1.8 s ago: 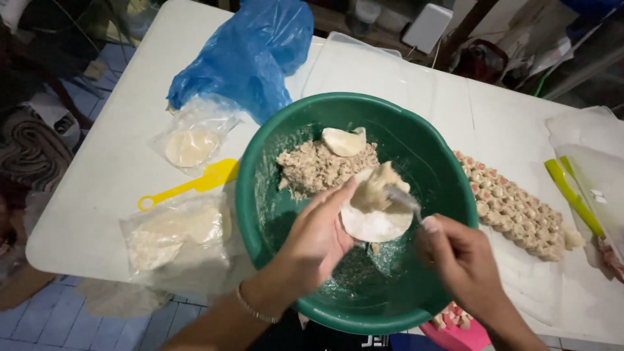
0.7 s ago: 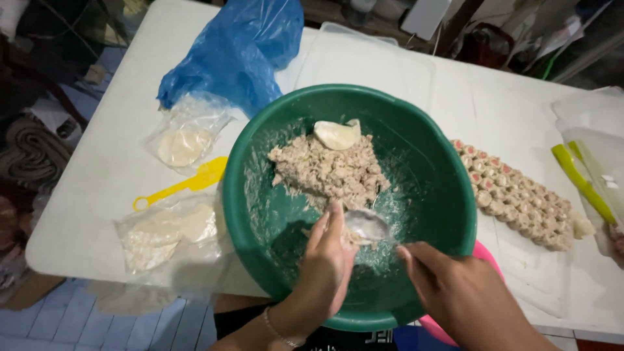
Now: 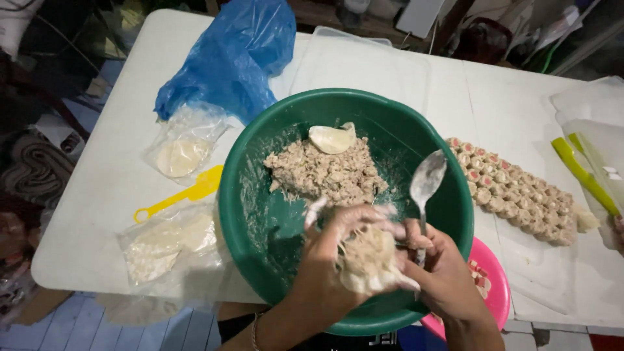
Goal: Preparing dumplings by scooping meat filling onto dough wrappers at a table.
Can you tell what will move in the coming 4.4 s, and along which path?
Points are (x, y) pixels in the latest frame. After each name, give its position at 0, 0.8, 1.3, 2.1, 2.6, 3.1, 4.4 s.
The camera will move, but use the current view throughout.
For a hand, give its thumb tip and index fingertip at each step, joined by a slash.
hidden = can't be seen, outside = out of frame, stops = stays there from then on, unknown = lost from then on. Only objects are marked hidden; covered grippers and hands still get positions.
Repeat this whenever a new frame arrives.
metal spoon: (426, 183) (376, 218) (366, 207) (355, 211) (338, 244) (339, 169) (346, 211)
dumpling wrapper with meat filling: (369, 259) (333, 210) (339, 198) (332, 206) (325, 240) (277, 212) (320, 210)
left hand: (408, 288)/(384, 215) (329, 216)/(351, 187) (326, 221)/(352, 178) (345, 232)/(351, 210) (322, 236)/(331, 237) (289, 230)/(290, 213) (344, 229)/(338, 200)
right hand: (390, 256)/(413, 256) (422, 265)/(417, 244) (403, 240)/(400, 240) (387, 245)/(382, 239) (368, 263)/(351, 257) (365, 204)/(360, 194) (381, 238)/(388, 234)

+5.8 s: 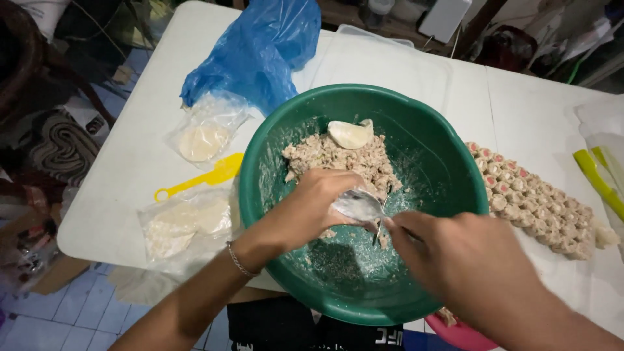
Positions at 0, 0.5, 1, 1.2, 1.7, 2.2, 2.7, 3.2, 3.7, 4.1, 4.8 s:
dumpling wrapper with meat filling: (346, 203) (348, 201) (347, 198) (346, 200) (343, 192) (321, 188) (337, 197) (352, 252) (526, 250) (509, 221) (502, 213)
left hand: (356, 221)/(368, 200) (370, 226)/(370, 193) (360, 220)/(369, 181) (367, 229)/(366, 186) (357, 221)/(361, 178) (343, 207)/(340, 191) (358, 236)/(351, 188) (295, 198)/(357, 156) (310, 208)/(326, 191) (250, 212)/(261, 199) (257, 221)/(270, 209)
right hand: (397, 231)/(403, 240) (405, 226)/(416, 241) (412, 229)/(428, 254) (395, 229)/(409, 240) (400, 223)/(412, 245) (381, 222)/(387, 229) (377, 222)/(375, 188) (355, 277)/(356, 234) (519, 264)/(516, 240) (505, 228)/(514, 213) (496, 224)/(507, 209)

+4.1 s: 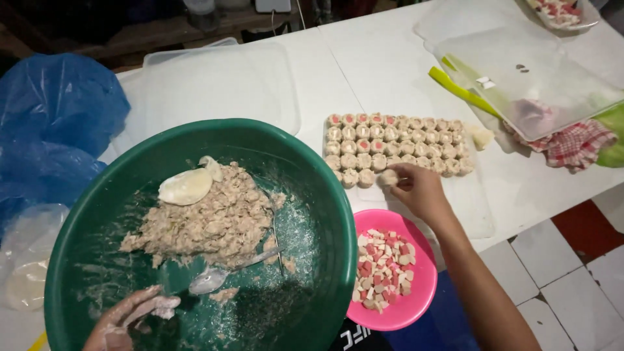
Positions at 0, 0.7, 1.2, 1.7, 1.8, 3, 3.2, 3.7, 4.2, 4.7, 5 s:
metal spoon: (220, 276) (220, 276) (220, 276) (203, 282) (209, 277) (221, 275) (231, 256) (258, 258) (174, 331) (197, 273) (226, 305)
dumpling wrapper with meat filling: (388, 178) (377, 176) (369, 182) stops
dumpling wrapper with meat filling: hidden hidden hidden (188, 185) (182, 186) (108, 157) (113, 155) (95, 164) (63, 171) (172, 280) (205, 307)
left hand: (137, 317)/(154, 287) (146, 325)/(164, 295) (182, 279)/(183, 255) (180, 192)/(172, 183) (173, 189)/(168, 182) (97, 163)/(95, 135) (106, 162)/(100, 138) (70, 155)/(62, 136) (39, 163)/(74, 177) (111, 270)/(173, 242) (159, 315)/(191, 279)
right hand: (387, 188)/(388, 169) (376, 189)/(379, 169) (361, 195)/(362, 166) (255, 277)/(248, 257) (254, 271)/(252, 258) (263, 261)/(254, 256) (279, 270)/(258, 250) (275, 281)/(269, 281) (204, 323)/(214, 344) (240, 281)/(261, 294) (257, 298)/(275, 300)

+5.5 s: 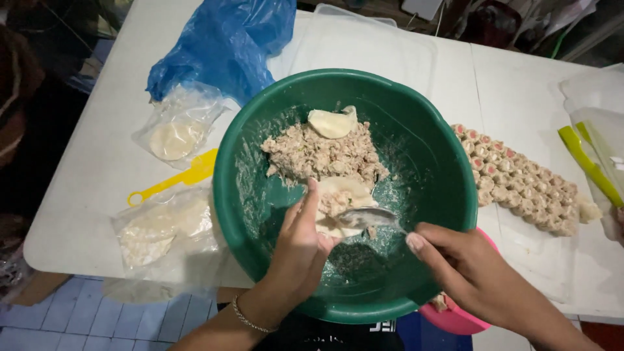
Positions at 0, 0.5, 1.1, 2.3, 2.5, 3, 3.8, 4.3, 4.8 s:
metal spoon: (371, 218) (396, 175) (436, 163) (369, 205) (351, 218) (359, 211) (374, 202) (355, 210) (353, 206)
dumpling wrapper with meat filling: (339, 205) (347, 210) (396, 251) (332, 194) (334, 213) (343, 199) (341, 194) (336, 206) (332, 201)
left hand: (335, 224)/(310, 179) (319, 199)/(340, 196) (439, 275)/(417, 224) (346, 224)/(347, 180) (347, 232)/(357, 205) (361, 236)/(359, 191) (355, 233)/(354, 176) (351, 217)/(359, 205) (356, 231)/(352, 198)
right hand: (409, 243)/(428, 271) (399, 233)/(405, 239) (409, 256)/(416, 232) (408, 249)/(412, 241) (391, 251)/(399, 259) (402, 240)/(402, 241) (410, 234)/(412, 238) (398, 236)/(399, 248) (397, 238)/(397, 234)

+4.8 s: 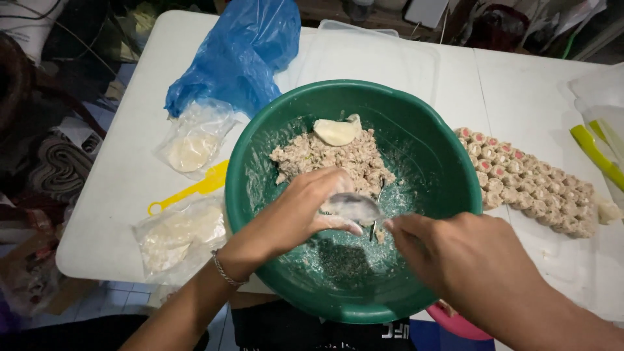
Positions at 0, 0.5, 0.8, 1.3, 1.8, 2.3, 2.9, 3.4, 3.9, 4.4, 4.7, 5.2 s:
metal spoon: (358, 208) (363, 205) (373, 199) (354, 203) (336, 226) (343, 218) stops
dumpling wrapper with meat filling: (336, 203) (337, 199) (335, 190) (333, 198) (305, 194) (290, 199) (317, 248) (324, 243) (562, 222) (512, 209) stops
left hand: (360, 231)/(356, 200) (350, 228)/(351, 182) (347, 224)/(348, 177) (343, 218)/(353, 188) (332, 219)/(327, 180) (327, 232)/(313, 201) (313, 254)/(320, 145) (259, 199)/(344, 169) (246, 233)/(265, 212) (240, 248)/(251, 225) (222, 244)/(238, 230) (226, 246)/(243, 231)
right hand: (400, 235)/(401, 233) (397, 233)/(403, 241) (403, 226)/(409, 232) (389, 228)/(396, 238) (361, 230)/(373, 240) (343, 236)/(347, 205) (321, 262)/(312, 210) (323, 265)/(314, 227) (546, 239)/(548, 211) (503, 225)/(513, 200) (503, 220)/(515, 204) (502, 220)/(514, 205)

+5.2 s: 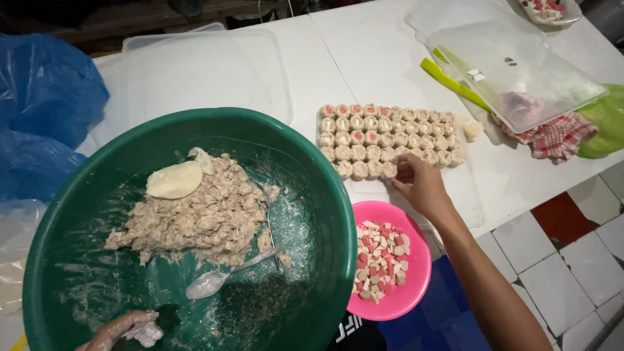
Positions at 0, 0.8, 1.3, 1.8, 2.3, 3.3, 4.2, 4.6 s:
metal spoon: (216, 281) (216, 281) (216, 276) (213, 276) (180, 284) (175, 279) (170, 275) (186, 275)
round dough wrapper: (175, 180) (175, 180) (176, 178) (95, 153) (93, 158) (103, 163) (99, 166) (82, 173)
left hand: (133, 347)/(156, 309) (153, 234)/(152, 214) (173, 175)/(172, 170) (66, 148)/(83, 145) (80, 139)/(91, 145) (101, 172)/(97, 155) (90, 163)/(99, 160) (70, 159)/(93, 174)
right hand: (389, 184)/(393, 165) (338, 214)/(332, 188) (266, 271)/(272, 266) (257, 271)/(265, 269) (213, 286)/(223, 276) (216, 281)/(205, 270) (222, 270)/(205, 262) (227, 278)/(225, 270)

